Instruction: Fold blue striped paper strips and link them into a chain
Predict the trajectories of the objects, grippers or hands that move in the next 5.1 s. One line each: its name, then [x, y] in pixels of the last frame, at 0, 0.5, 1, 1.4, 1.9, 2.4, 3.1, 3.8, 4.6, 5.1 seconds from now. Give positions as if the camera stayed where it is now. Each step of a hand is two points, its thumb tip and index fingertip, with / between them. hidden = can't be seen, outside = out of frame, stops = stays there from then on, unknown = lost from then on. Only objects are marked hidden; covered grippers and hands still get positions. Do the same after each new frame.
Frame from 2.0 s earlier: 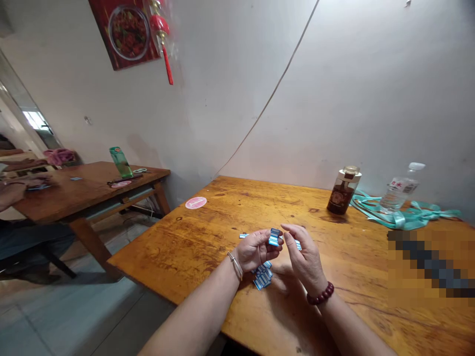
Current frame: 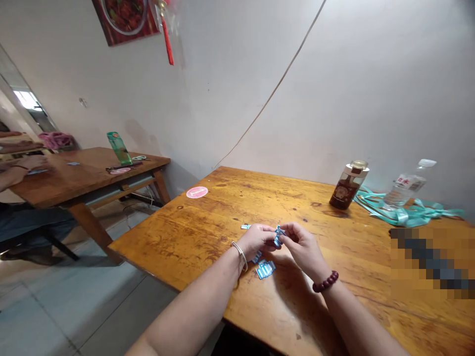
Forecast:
stack of blue striped paper pieces: [277, 240] [280, 240] [282, 240] [280, 237] [281, 237] [262, 217] [257, 213] [259, 214] [241, 207] [233, 204]
blue striped paper piece: hidden hidden hidden hidden hidden [267, 268] [276, 264] [275, 255] [267, 259] [267, 259]
left hand: [282, 237]/[283, 238] [283, 238]/[286, 243] [284, 242]/[284, 244] [278, 230]/[286, 236] [279, 231]/[285, 238] [263, 216]/[263, 219] [257, 212]/[257, 214] [259, 213]/[259, 214] [241, 204]/[240, 207] [233, 203]/[233, 204]
right hand: [281, 235]/[279, 232] [283, 235]/[280, 230] [287, 231]/[287, 242] [289, 230]/[287, 238] [288, 230]/[287, 240] [276, 251]/[275, 253] [279, 258]/[281, 263] [281, 253]/[281, 254] [260, 237]/[256, 230] [268, 243]/[267, 246]

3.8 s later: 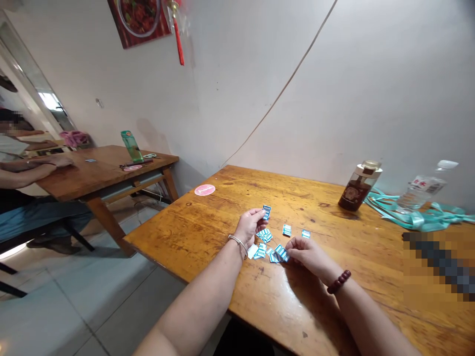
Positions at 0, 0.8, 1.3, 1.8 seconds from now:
stack of blue striped paper pieces: [266, 213] [248, 205] [241, 202] [244, 202]
left hand: [266, 212]/[266, 213] [248, 202]/[247, 204] [240, 201]/[240, 202] [244, 201]/[243, 203]
right hand: [288, 251]/[288, 252] [267, 235]/[262, 228] [275, 241]/[274, 245] [271, 239]/[273, 242]

